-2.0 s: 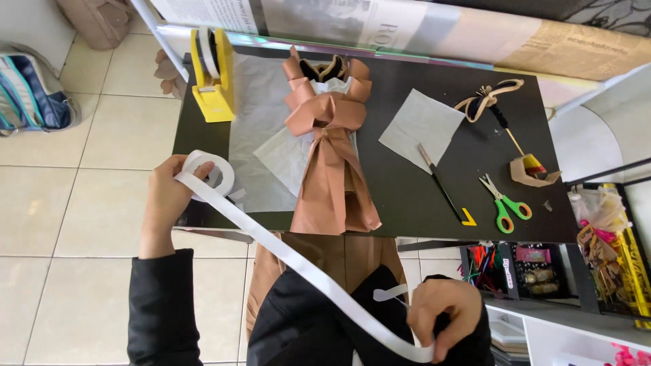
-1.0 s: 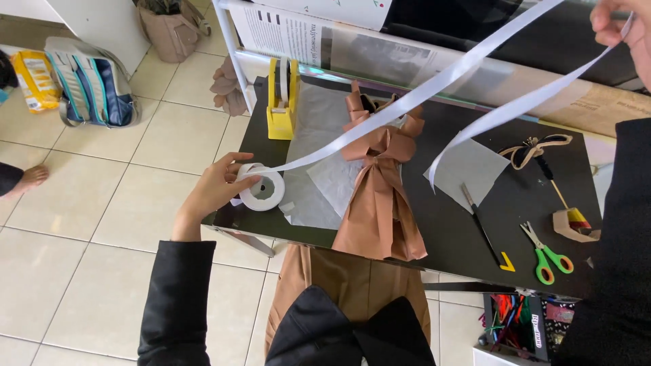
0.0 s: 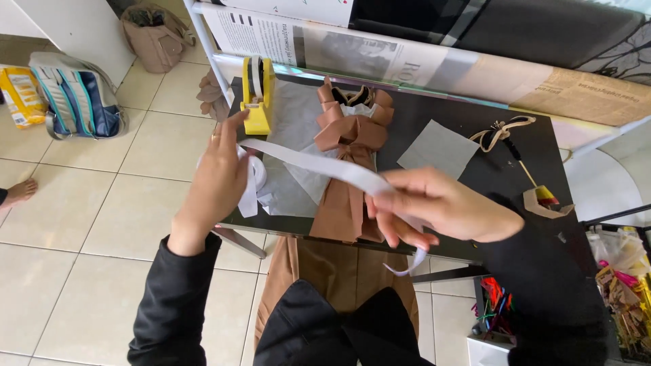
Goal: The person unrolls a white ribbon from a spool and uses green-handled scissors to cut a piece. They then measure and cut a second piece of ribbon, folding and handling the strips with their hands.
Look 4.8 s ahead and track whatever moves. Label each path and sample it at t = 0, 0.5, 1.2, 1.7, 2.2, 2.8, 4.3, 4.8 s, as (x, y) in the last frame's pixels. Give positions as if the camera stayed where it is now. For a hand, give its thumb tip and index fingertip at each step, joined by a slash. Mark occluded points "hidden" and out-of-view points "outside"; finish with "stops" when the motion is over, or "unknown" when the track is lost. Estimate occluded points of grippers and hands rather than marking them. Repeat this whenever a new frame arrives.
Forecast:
white ribbon strip: (336, 170) (294, 185) (303, 231) (271, 230) (256, 222) (249, 234) (314, 181) (306, 196)
brown paper-wrapped bouquet: (352, 155) (352, 155) (352, 155) (352, 155) (352, 155) (352, 155) (361, 152) (437, 144)
left hand: (254, 164)/(250, 122) (289, 204)/(328, 185) (292, 178)/(319, 168) (253, 164)/(282, 154) (237, 156)/(272, 150) (242, 185)/(275, 194) (334, 168)/(359, 169) (313, 178)/(340, 180)
right hand: (377, 198)/(373, 219) (292, 201)/(280, 206) (315, 264)/(296, 276) (292, 288)/(282, 302) (290, 289)/(281, 301) (292, 283)/(288, 298) (353, 147)/(369, 145) (440, 139)/(449, 145)

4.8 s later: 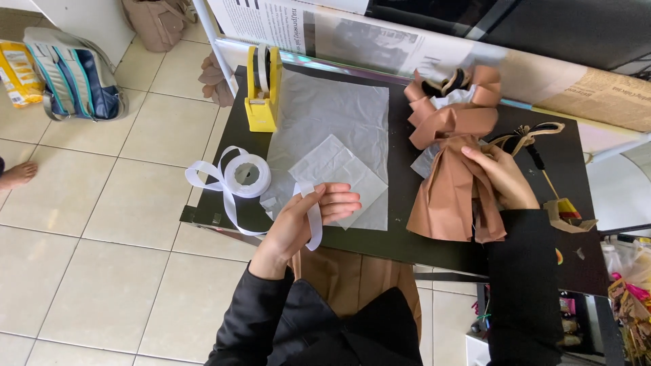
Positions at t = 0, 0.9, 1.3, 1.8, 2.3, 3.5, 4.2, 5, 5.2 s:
white ribbon strip: (311, 206) (287, 211) (303, 207) (303, 206) (298, 205) (295, 211) (338, 229) (246, 243) (283, 266)
brown paper-wrapped bouquet: (455, 150) (464, 162) stops
left hand: (320, 188)/(349, 190) (289, 157)/(338, 152) (314, 149)/(360, 150) (314, 149)/(361, 149) (304, 149)/(350, 145) (308, 145)/(358, 156) (363, 261)/(402, 275) (122, 156)/(155, 124) (163, 162)/(187, 141)
right hand: (458, 146)/(466, 151) (318, 262)/(301, 254) (311, 261)/(300, 253) (309, 264)/(298, 255) (308, 269)/(297, 263) (310, 272)/(298, 266) (367, 168)/(339, 173) (392, 307)/(382, 305) (419, 358)/(409, 357)

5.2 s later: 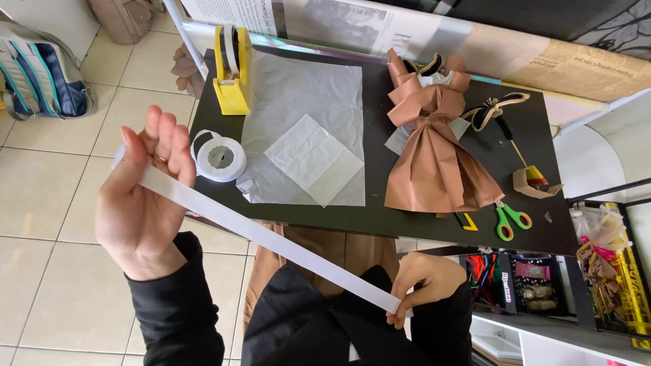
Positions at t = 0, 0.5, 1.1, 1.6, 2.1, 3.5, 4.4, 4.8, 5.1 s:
white ribbon strip: (259, 236) (237, 236) (258, 204) (328, 202) (330, 211) (266, 168) (321, 181) (316, 175) (329, 156)
brown paper-wrapped bouquet: (432, 130) (432, 130) (432, 130) (432, 130) (432, 130) (432, 130) (423, 119) (386, 133) (373, 125)
left hand: (129, 136)/(152, 113) (139, 151)/(93, 142) (167, 110)/(161, 94) (343, 186)/(377, 179) (347, 188)/(378, 193) (235, 82)/(272, 88) (341, 156)/(363, 158) (339, 145)/(346, 121) (363, 148)/(354, 117)
right hand: (398, 318)/(388, 319) (348, 301)/(344, 303) (345, 286)/(340, 287) (325, 235)/(313, 230) (321, 230)/(319, 239) (370, 272)/(356, 239) (420, 124)/(426, 128) (377, 142)/(378, 148) (369, 141)/(368, 125)

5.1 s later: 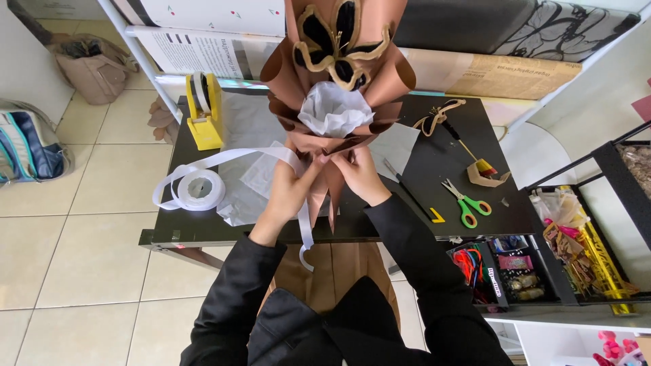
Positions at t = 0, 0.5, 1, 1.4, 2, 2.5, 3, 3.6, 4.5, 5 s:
white ribbon strip: (296, 168) (289, 159) (277, 187) (269, 189) (281, 180) (281, 196) stops
brown paper-wrapped bouquet: (332, 137) (325, 133) (345, 121) (369, 138) (364, 136) stops
left hand: (324, 156)/(313, 131) (319, 148)/(310, 135) (279, 145)/(290, 131) (265, 158)/(288, 144) (294, 181)/(336, 180) (282, 161)/(316, 150) (290, 163)/(326, 157) (288, 162)/(321, 153) (287, 161)/(320, 154) (285, 165)/(316, 156)
right hand: (334, 154)/(330, 140) (337, 147)/(332, 119) (350, 127)/(349, 119) (369, 132)/(374, 137) (357, 213)/(343, 199) (280, 230)/(287, 233) (289, 226)/(286, 223) stops

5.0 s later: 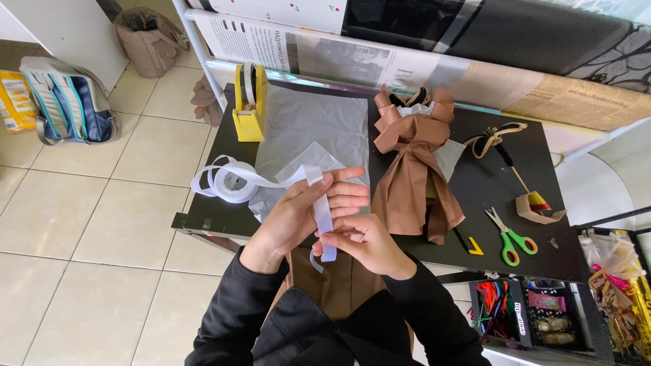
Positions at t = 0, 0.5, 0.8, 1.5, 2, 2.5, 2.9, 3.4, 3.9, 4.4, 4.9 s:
white ribbon strip: (321, 209) (320, 211) (320, 213) (311, 235) (298, 220) (309, 207) (326, 224) (322, 186) (322, 171) (329, 163) (347, 177)
left hand: (327, 179)/(359, 173) (325, 179)/(357, 173) (324, 181)/(356, 174) (273, 181)/(303, 170) (203, 178)/(224, 157) (191, 180)/(211, 157) (226, 202)/(261, 196) (197, 162)/(219, 148) (184, 167)/(205, 153) (192, 157)/(209, 144) (240, 164)/(253, 155)
right hand: (317, 239)/(315, 242) (315, 241)/(312, 243) (316, 243)/(314, 247) (357, 267)/(350, 276) (396, 251)/(389, 254) (422, 223)/(411, 218) (438, 218)/(431, 217) (466, 205)/(458, 201) (485, 158)/(481, 156) (495, 159)/(492, 158) (515, 254)/(528, 244)

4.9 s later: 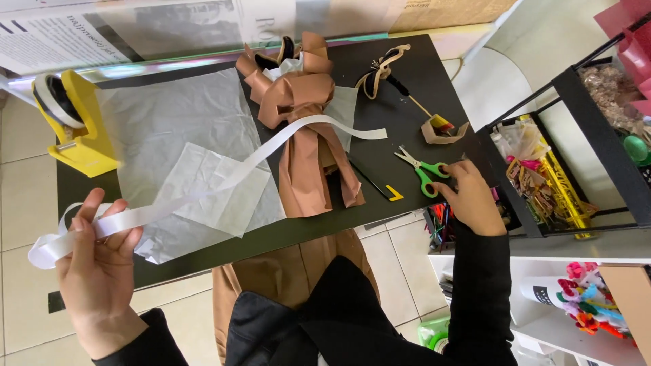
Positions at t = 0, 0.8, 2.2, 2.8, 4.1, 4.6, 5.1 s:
white ribbon strip: (236, 176) (232, 204) (250, 209) (248, 212) (251, 211) (248, 212) (240, 192)
green-handled scissors: (423, 171) (305, 289) (230, 294) (230, 295) (232, 291) (324, 311) (423, 162)
left hand: (79, 224)/(99, 201) (151, 284)/(151, 262) (211, 272)/(203, 272) (211, 272)/(204, 270) (218, 271)/(210, 267) (209, 271)/(205, 268) (174, 257)/(175, 237)
right hand: (433, 184)/(443, 169) (320, 305)/(310, 295) (230, 321)/(231, 301) (230, 319)/(230, 299) (233, 316)/(234, 297) (339, 326)/(319, 300) (432, 179)/(446, 166)

